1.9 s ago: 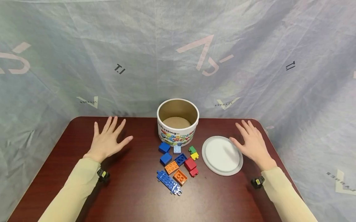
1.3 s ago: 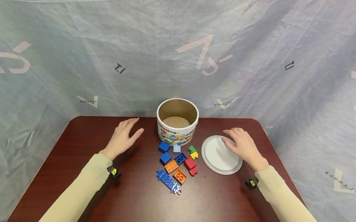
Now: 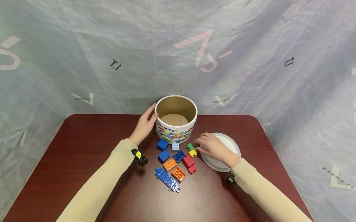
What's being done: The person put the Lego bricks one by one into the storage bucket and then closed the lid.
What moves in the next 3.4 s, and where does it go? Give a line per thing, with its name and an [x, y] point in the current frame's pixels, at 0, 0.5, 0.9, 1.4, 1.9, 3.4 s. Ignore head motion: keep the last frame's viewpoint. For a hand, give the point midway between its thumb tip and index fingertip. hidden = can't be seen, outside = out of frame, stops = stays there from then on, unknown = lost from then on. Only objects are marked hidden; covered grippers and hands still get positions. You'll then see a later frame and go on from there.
small green Lego brick: [190, 147] [190, 147] [192, 145] [194, 144] [198, 141] [180, 109]
right hand: [196, 147] [191, 147] [194, 146] [195, 146] [200, 142] [183, 110]

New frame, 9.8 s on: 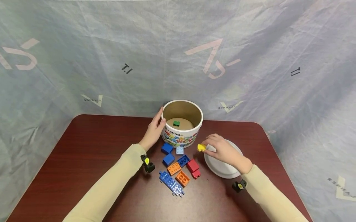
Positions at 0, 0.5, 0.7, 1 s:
small yellow Lego brick: [201, 148] [203, 137] [201, 131] [198, 124]
right hand: [203, 150] [205, 139] [203, 133] [200, 126]

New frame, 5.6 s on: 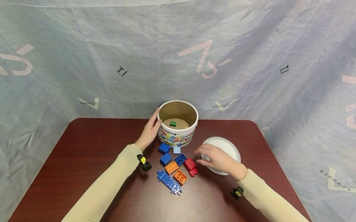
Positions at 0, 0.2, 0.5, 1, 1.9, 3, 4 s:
small red Lego brick: [193, 172] [193, 172] [193, 172] [193, 172] [196, 167] [196, 142] [187, 119]
right hand: [196, 159] [196, 162] [196, 167] [192, 171] [196, 167] [195, 143] [187, 120]

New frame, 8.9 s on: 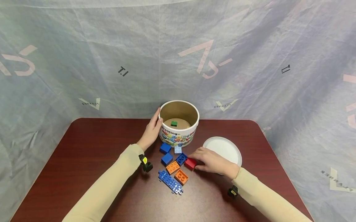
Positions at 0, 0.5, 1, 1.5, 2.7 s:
large red Lego brick: [190, 163] [191, 164] [192, 165] [194, 164] [191, 131]
right hand: [192, 163] [192, 164] [192, 165] [195, 165] [193, 132]

